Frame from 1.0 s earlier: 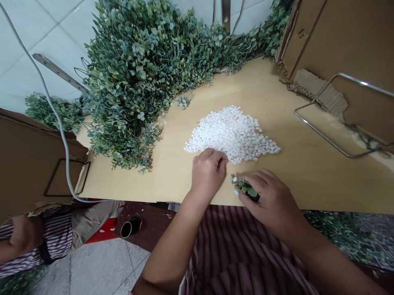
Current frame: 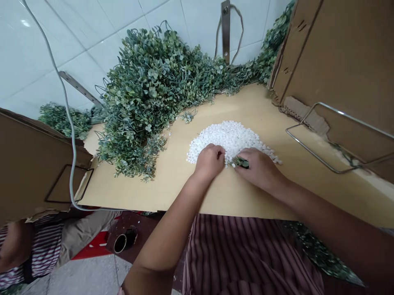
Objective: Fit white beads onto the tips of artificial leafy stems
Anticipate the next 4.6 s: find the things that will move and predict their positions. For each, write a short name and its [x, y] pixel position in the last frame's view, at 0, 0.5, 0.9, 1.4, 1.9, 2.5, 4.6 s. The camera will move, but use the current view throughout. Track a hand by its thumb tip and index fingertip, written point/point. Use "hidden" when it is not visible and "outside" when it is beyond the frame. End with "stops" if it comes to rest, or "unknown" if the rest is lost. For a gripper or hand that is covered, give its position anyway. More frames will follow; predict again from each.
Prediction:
leafy stem with white buds: [240, 163] [268, 160] [267, 177] [262, 180] [262, 185] [261, 189] hidden
white bead: hidden [226, 165] [219, 161] [237, 179] [236, 180] [237, 183] hidden
left hand: [219, 156]/[225, 155] [226, 168]/[228, 163] [217, 163]/[224, 161] [246, 183]/[241, 178] [244, 183]/[238, 179] [245, 185]/[239, 183] [160, 173]/[162, 170]
right hand: [236, 164]/[240, 168] [255, 158]/[256, 159] [253, 179]/[249, 175] [243, 181]/[245, 182] [245, 184]/[246, 185] [244, 186]/[244, 186] unknown

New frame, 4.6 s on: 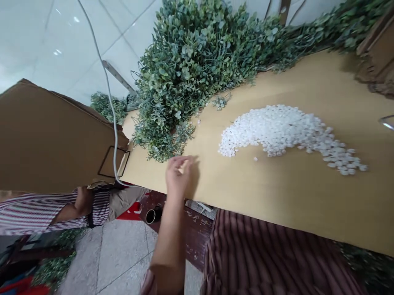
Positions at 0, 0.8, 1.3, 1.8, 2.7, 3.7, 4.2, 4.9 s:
branched green leafy stem: hidden hidden [251, 159] [255, 159] [344, 183] [340, 162] outside [372, 183]
small green leafy sprig: hidden hidden [243, 147] [246, 143] [205, 141] [208, 130] stops
green leafy sprig: hidden hidden [245, 158] [249, 157] [311, 175] [307, 168] [295, 127] [217, 130]
left hand: [190, 161]/[192, 159] [168, 136]/[166, 135] [246, 159]/[248, 159] [249, 158]/[246, 151] [199, 141]/[196, 135] [272, 157]/[283, 154] [263, 134]/[266, 135] [220, 153]/[223, 150]

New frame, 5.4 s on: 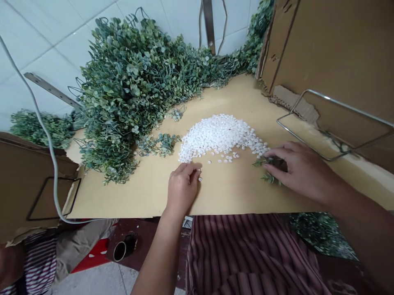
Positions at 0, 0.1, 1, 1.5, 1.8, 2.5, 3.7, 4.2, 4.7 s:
branched green leafy stem: [270, 167] [271, 167] [260, 159] [257, 158] [256, 157] [253, 154] [261, 136] [249, 130] [251, 134]
white bead: [199, 170] [199, 170] [213, 166] [215, 170] [217, 170] hidden hidden hidden hidden
left hand: [195, 172]/[201, 168] [196, 171]/[200, 169] [221, 168]/[215, 163] [224, 172]/[219, 168] [228, 170]/[222, 168] [229, 168]/[224, 164] [230, 163]/[224, 159] [228, 162]/[223, 159] [225, 160]/[220, 157]
right hand: [264, 165]/[262, 159] [265, 164]/[266, 161] [259, 155]/[252, 150] [254, 150]/[252, 151] [254, 152]/[248, 149] [249, 148]/[248, 146] [251, 119]/[252, 116] [248, 125]/[243, 118] [242, 126]/[244, 127]

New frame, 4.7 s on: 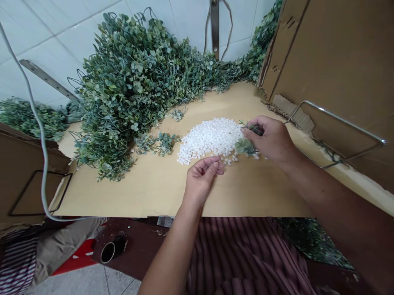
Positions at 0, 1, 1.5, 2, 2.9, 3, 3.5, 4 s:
branched green leafy stem: [250, 138] [242, 187] [230, 186] [226, 185] stops
white bead: hidden [214, 168] [216, 173] [217, 174] [221, 176] stops
left hand: [225, 162]/[220, 159] [220, 168]/[216, 165] [222, 175]/[217, 169] [221, 176]/[217, 171] [227, 178]/[222, 173] [228, 178]/[223, 173] [224, 176]/[220, 171] [225, 175]/[220, 171]
right hand: [242, 130]/[244, 131] [228, 165]/[230, 180] [225, 172]/[223, 177] [224, 173]/[224, 178] [226, 177]/[224, 182] stops

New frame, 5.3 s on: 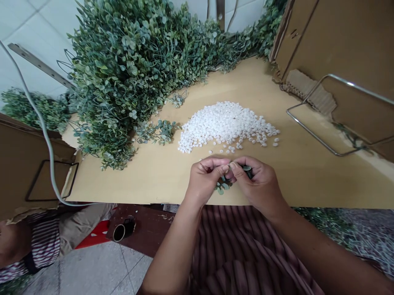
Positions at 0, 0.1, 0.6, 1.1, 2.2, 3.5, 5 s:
branched green leafy stem: [231, 179] [230, 179] [234, 178] [231, 173] [217, 178] [246, 172] [226, 181]
white bead: hidden hidden hidden [230, 150] hidden hidden [211, 185]
left hand: [237, 165]/[231, 165] [236, 167]/[231, 164] [229, 205]/[222, 173] [204, 179]/[211, 176] [212, 179]/[210, 170] [218, 179]/[220, 173] [220, 170]/[217, 166]
right hand: [229, 163]/[227, 171] [228, 164]/[226, 172] [231, 158]/[231, 162] [228, 164]/[229, 158] [219, 182]/[213, 174] [255, 158]/[245, 159] [222, 176]/[223, 185]

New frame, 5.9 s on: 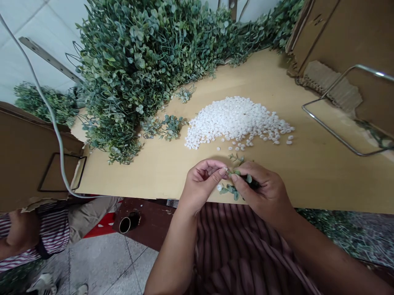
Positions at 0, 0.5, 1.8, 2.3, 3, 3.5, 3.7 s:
branched green leafy stem: [236, 179] [236, 178] [238, 178] [238, 178] [246, 180] [254, 186] [252, 184]
white bead: [219, 188] [219, 185] [220, 184] [220, 183] [226, 189] [241, 204] [238, 198]
white bead: [226, 169] [227, 168] [229, 168] [230, 169] [231, 170] [237, 177] [235, 176]
left hand: [232, 170]/[226, 170] [232, 170]/[230, 165] [234, 171]/[232, 166] [238, 171]/[233, 166] [237, 173]/[232, 169] [239, 178]/[242, 179] [237, 176]/[240, 177]
right hand: [233, 176]/[232, 181] [234, 176]/[233, 179] [236, 174]/[233, 179] [237, 174]/[233, 180] [239, 185]/[237, 173] [263, 161]/[263, 152] [250, 170]/[245, 170]

